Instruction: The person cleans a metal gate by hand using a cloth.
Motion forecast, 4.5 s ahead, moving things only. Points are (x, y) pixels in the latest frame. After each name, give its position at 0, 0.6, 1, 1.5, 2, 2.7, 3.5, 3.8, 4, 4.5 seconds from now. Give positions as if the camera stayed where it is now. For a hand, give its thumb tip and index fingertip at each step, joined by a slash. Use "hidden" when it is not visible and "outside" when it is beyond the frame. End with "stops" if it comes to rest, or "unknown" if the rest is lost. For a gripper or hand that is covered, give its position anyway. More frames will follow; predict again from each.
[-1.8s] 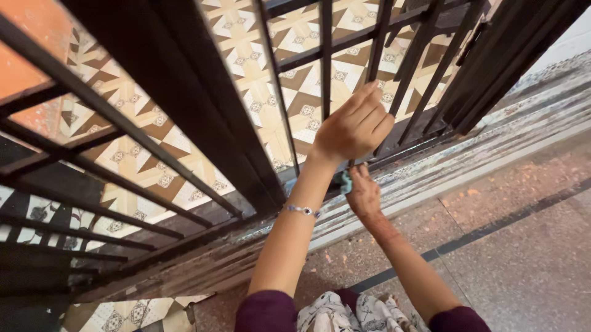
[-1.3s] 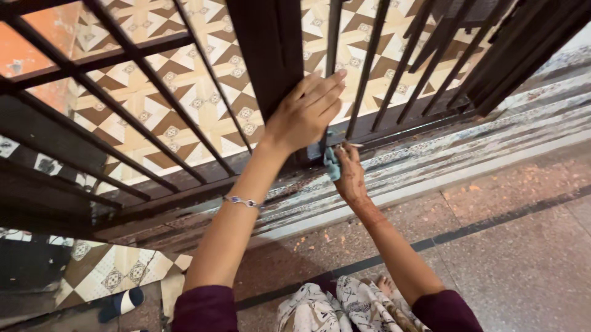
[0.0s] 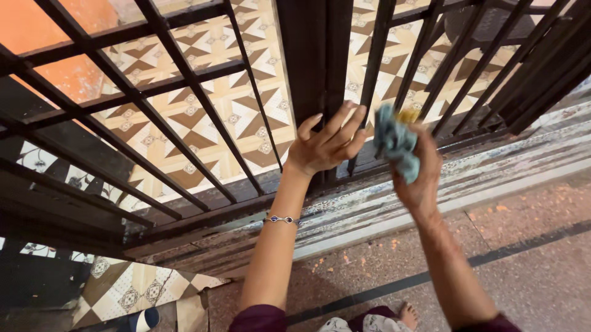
blue and yellow cloth: (396, 141) (361, 118) (359, 133) (352, 161) (357, 157) (346, 126) (363, 42) (364, 44) (362, 59) (348, 137)
left hand: (358, 130)/(360, 130) (349, 125)/(350, 122) (348, 123)/(351, 120) (351, 128)/(351, 126) (361, 179)/(354, 161) (350, 130)/(356, 115) (376, 66)/(386, 51) (375, 71)/(385, 59) (377, 81)/(384, 68) (362, 155)/(362, 142)
right hand: (393, 144)/(400, 128) (352, 114)/(371, 104) (351, 127)/(366, 118) (345, 155)/(364, 139) (354, 166)/(362, 151) (405, 116)/(428, 89) (384, 90)/(385, 68) (380, 90)/(389, 65) (388, 89)/(385, 67) (402, 75)/(378, 73)

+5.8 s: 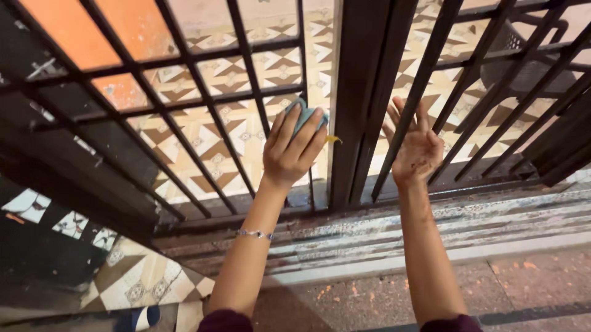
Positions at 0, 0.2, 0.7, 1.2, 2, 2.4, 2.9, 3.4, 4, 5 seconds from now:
blue and yellow cloth: (307, 118) (308, 119) (311, 171) (314, 130) (283, 132) (275, 123) (288, 160) (293, 187) (265, 122) (296, 195)
left hand: (323, 128)/(323, 125) (321, 125)/(321, 124) (318, 180)/(322, 179) (326, 137)/(330, 131) (310, 146)/(312, 138) (299, 128)/(303, 111) (302, 158)/(302, 149) (301, 196)/(305, 185) (286, 141)/(291, 128) (306, 205)/(309, 202)
right hand: (435, 130)/(416, 96) (440, 126)/(421, 93) (436, 120)/(410, 95) (438, 119)/(405, 97) (426, 119)/(398, 102) (427, 128)/(400, 116) (427, 126)/(403, 122) (424, 118)/(396, 120) (425, 122)/(400, 122) (446, 132)/(412, 123)

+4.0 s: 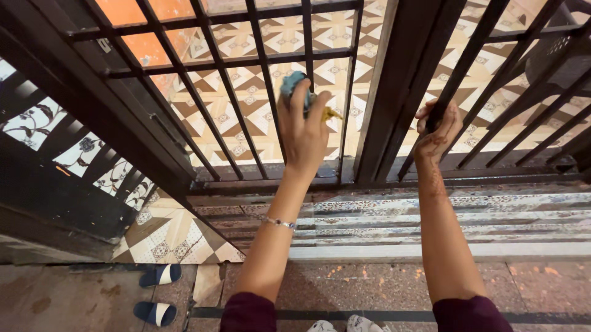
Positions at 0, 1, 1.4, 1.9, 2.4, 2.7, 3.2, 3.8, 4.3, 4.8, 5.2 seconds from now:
blue and yellow cloth: (299, 92) (320, 170) (283, 161) (306, 116) (313, 155) (321, 173) (322, 181) (293, 105) (293, 157) (300, 177) (246, 161)
left hand: (318, 112)/(324, 99) (329, 181)/(331, 178) (299, 167)/(305, 157) (314, 116)/(304, 94) (316, 153)/(307, 128) (319, 171)/(310, 145) (317, 184)/(313, 156) (301, 104)/(279, 80) (299, 148)/(289, 133) (303, 176)/(287, 154) (257, 161)/(233, 146)
right hand: (458, 104)/(432, 104) (478, 116)/(443, 106) (487, 133)/(465, 112) (493, 135)/(476, 118) (458, 117)/(471, 95) (471, 112)/(490, 95) (356, 129)/(367, 110) (355, 133)/(367, 116) stops

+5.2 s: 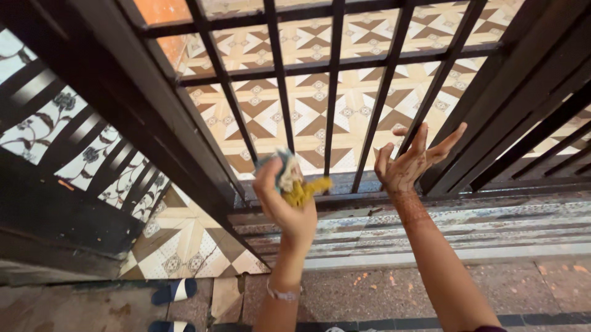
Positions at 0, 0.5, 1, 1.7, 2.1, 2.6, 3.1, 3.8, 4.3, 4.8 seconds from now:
blue and yellow cloth: (292, 180) (315, 127) (313, 143) (305, 191) (268, 117) (277, 149) (290, 196) (232, 118) (244, 159) (253, 195)
left hand: (300, 177)/(279, 165) (320, 123)/(292, 103) (320, 134)/(290, 112) (309, 196)/(293, 167) (274, 114)/(231, 91) (282, 150)/(251, 122) (291, 195)/(271, 172) (235, 122)/(203, 101) (249, 163)/(218, 141) (257, 198)/(236, 180)
right hand: (398, 140)/(430, 123) (391, 139)/(432, 119) (326, 134)/(338, 117) (331, 134)/(336, 122) (345, 142)/(346, 130) (341, 141)/(347, 133) (338, 139)/(343, 127) (335, 143)/(344, 131) (342, 144)/(354, 144) (348, 154)/(351, 150)

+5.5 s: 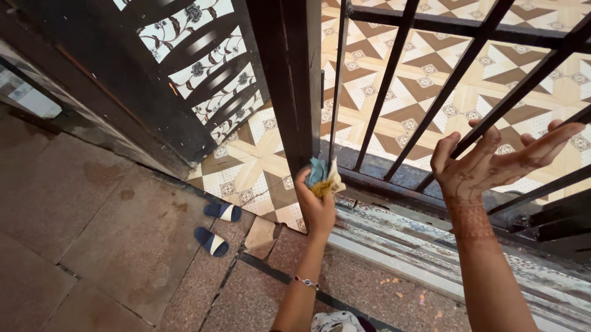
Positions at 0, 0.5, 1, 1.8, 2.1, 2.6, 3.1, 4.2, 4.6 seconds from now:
blue and yellow cloth: (322, 179) (326, 167) (327, 167) (335, 161) (335, 159) (344, 157) hidden (375, 199) (377, 212)
left hand: (324, 189)/(311, 167) (327, 171)/(324, 149) (331, 174)/(327, 156) (350, 178)/(344, 162) (352, 176)/(346, 160) (353, 165)/(349, 151) (376, 184)/(376, 171) (378, 200)/(378, 192) (374, 215)/(382, 201)
right hand: (472, 144)/(495, 140) (465, 137)/(494, 139) (477, 148)/(503, 142) (432, 140)/(476, 135) (421, 146)/(463, 127) (414, 138)/(452, 113) (421, 144)/(443, 124) (307, 135)/(313, 111) (293, 130)/(294, 106)

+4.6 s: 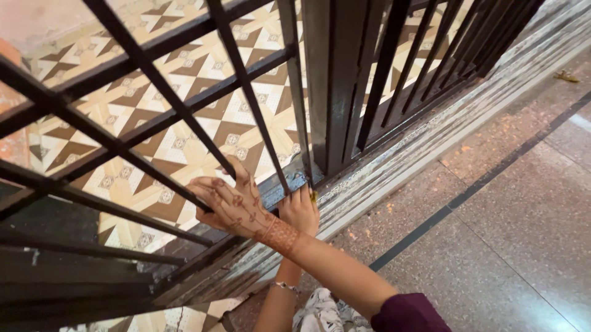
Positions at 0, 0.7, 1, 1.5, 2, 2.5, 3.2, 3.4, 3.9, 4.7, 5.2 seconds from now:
blue and yellow cloth: (311, 195) (305, 214) (297, 212) (305, 208) (326, 180) (315, 195) (320, 190) (322, 188) (327, 183) (319, 119) (316, 131)
left hand: (312, 198)/(306, 184) (301, 220)/(303, 201) (294, 208)/(291, 199) (281, 206)/(305, 200) (306, 153)/(284, 137) (318, 151)/(304, 138) (319, 143)/(308, 129) (318, 141)/(309, 127) (317, 145)/(304, 134) (303, 155)/(299, 142) (302, 158)/(302, 149)
right hand: (204, 206)/(191, 185) (208, 229)/(198, 209) (292, 234)/(296, 210) (303, 222)/(305, 198) (305, 194)/(312, 181) (300, 209)/(302, 190) (301, 194)/(301, 189) (302, 190)/(305, 182) (332, 193)/(330, 176) (298, 137)/(303, 118) (300, 140)/(305, 128)

